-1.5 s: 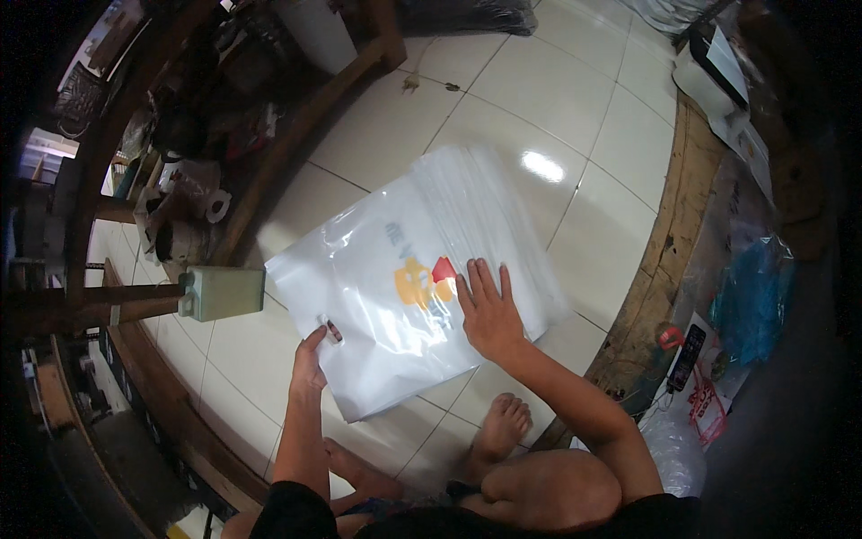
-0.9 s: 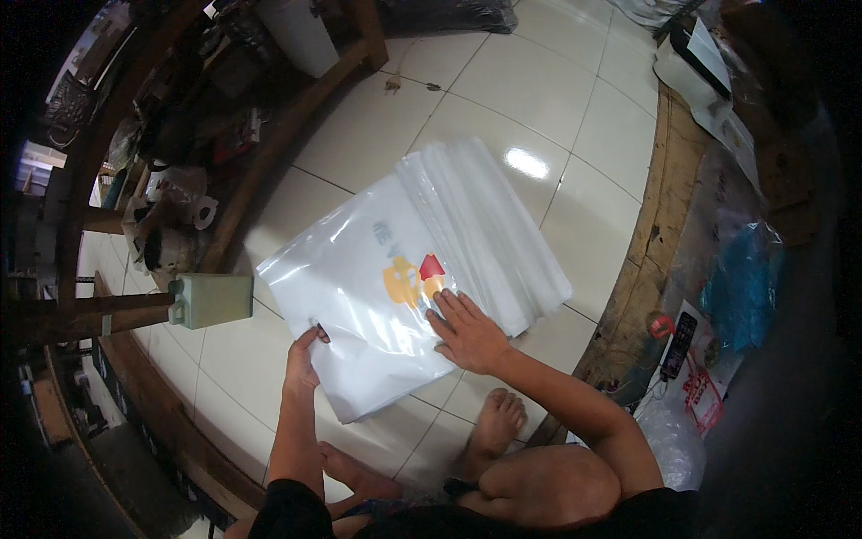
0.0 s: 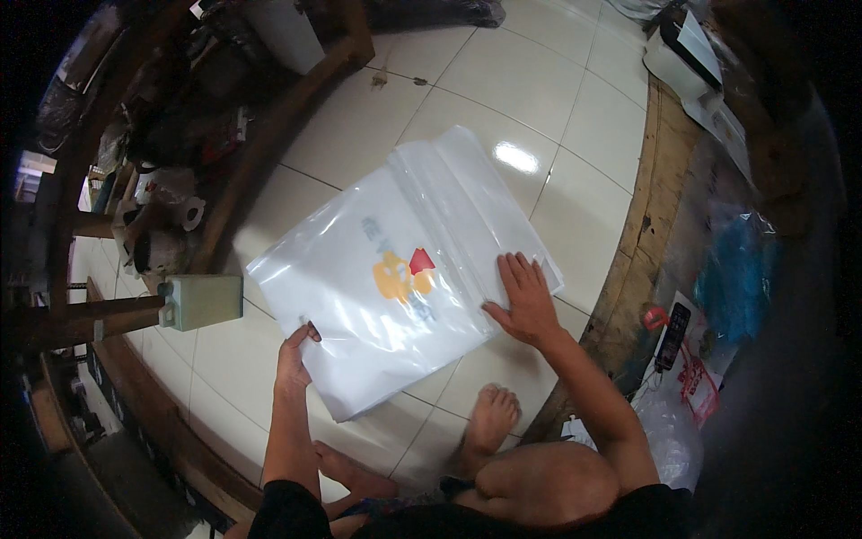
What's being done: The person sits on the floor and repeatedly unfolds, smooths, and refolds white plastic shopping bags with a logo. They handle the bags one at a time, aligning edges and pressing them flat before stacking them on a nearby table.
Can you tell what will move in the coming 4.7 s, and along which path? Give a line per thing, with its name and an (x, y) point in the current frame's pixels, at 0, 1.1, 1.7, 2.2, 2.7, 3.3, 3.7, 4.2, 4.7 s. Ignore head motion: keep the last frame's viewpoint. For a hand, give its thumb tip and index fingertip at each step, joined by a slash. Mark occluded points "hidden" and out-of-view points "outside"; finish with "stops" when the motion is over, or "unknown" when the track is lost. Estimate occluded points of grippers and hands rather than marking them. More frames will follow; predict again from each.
stack of white plastic bags with logo: (400, 275) (398, 275) (401, 272) (420, 263) (428, 260) (394, 279) (399, 279) (397, 279) (406, 272)
left hand: (306, 326)/(310, 330) (306, 325)/(310, 328) (309, 322)/(313, 325) (352, 302)/(319, 283) (384, 292)/(342, 273) (355, 297)/(325, 282) (344, 295)/(321, 284) (334, 294)/(326, 287) (336, 298)/(328, 288)
right hand: (486, 306)/(503, 258) (512, 291)/(532, 253) (559, 243)/(581, 219) (529, 231)/(535, 217) (529, 233)/(537, 220) (365, 362)/(362, 304) (397, 337)/(400, 333) (380, 328)/(382, 311) (375, 318)/(381, 294)

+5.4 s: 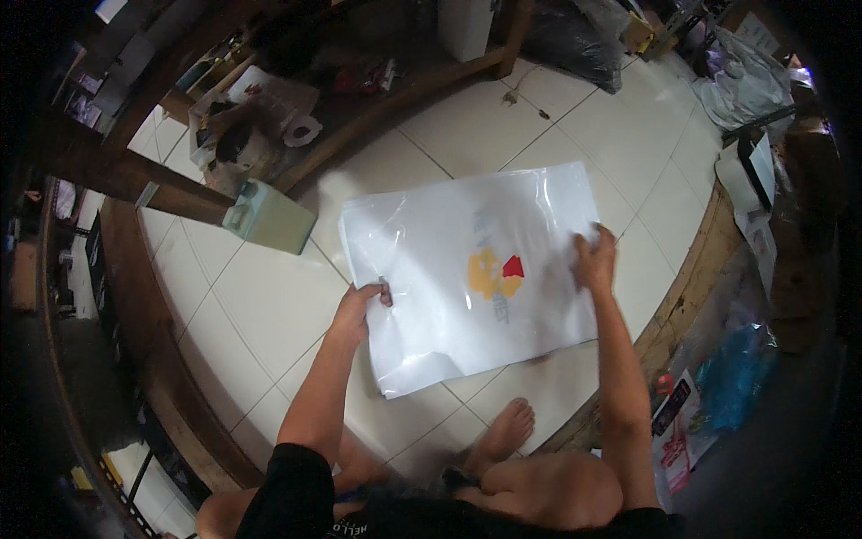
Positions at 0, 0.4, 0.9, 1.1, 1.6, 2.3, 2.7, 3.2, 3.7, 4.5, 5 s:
stack of white plastic bags with logo: (478, 276) (476, 278) (477, 276) (476, 277) (448, 279) (453, 281) (561, 264) hidden hidden hidden hidden
left hand: (381, 284)/(385, 284) (372, 285)/(374, 284) (372, 283)/(372, 284) (371, 283)/(372, 284) (371, 285)/(374, 286) (407, 280)/(402, 265) (537, 284)/(525, 262) unknown
right hand: (572, 240)/(591, 226) (579, 255)/(585, 248) (576, 264)/(579, 251) (575, 267)/(581, 250) (521, 257)/(542, 234) (494, 273)/(507, 261) (600, 288)/(609, 273) unknown

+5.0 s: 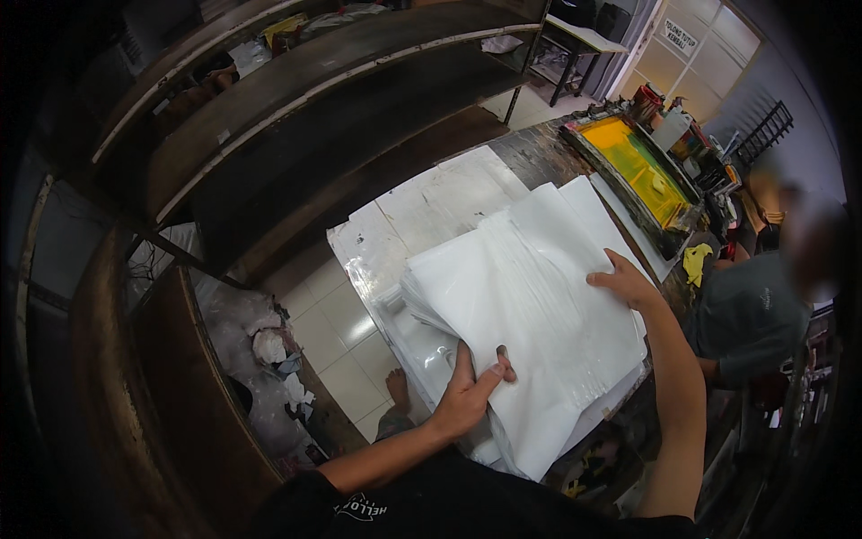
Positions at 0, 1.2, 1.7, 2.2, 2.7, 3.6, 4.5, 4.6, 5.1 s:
stack of white plastic bags with logo: (528, 310) (522, 315) (527, 313) (523, 320) (532, 313) (540, 305) (544, 308) stops
left hand: (500, 366)/(494, 338) (414, 303)/(406, 289) (418, 304)/(387, 292) (414, 305)/(385, 289) (415, 305)/(383, 292) (386, 298)/(364, 275) (527, 229)/(522, 227) (526, 232)/(522, 227) (528, 232)/(527, 223)
right hand: (589, 280)/(600, 254) (587, 281)/(598, 255) (578, 283)/(596, 242) (538, 322)/(522, 274) (612, 274)/(616, 231) (644, 345)/(659, 343) (606, 362)/(605, 362) (605, 362)/(605, 362) (605, 365)/(612, 361)

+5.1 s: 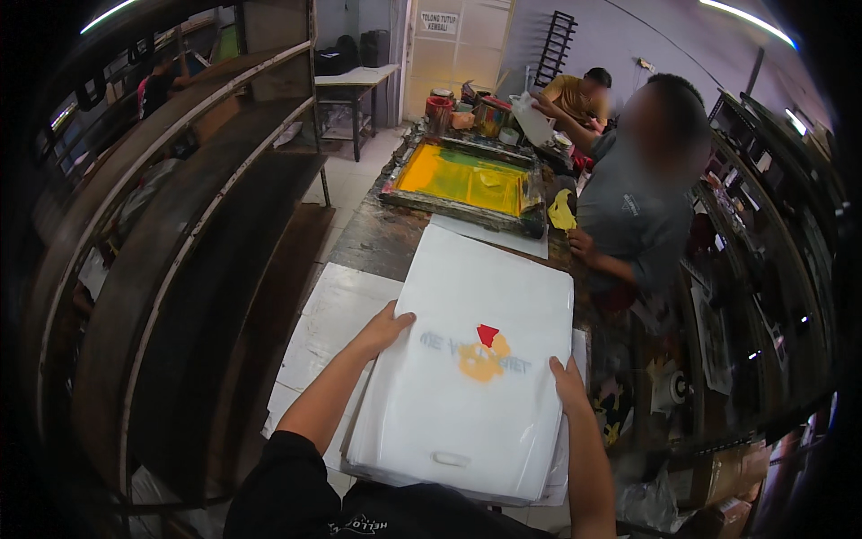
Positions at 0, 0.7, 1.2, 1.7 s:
stack of white plastic bags with logo: (473, 361) (469, 363) (469, 358) (427, 433)
left hand: (413, 317)/(406, 306) (404, 326)/(396, 324) (386, 325)/(387, 321) (140, 447)/(124, 407)
right hand: (552, 360)/(555, 350) (557, 363)/(546, 365) (552, 351)/(581, 328) (635, 302)/(640, 179)

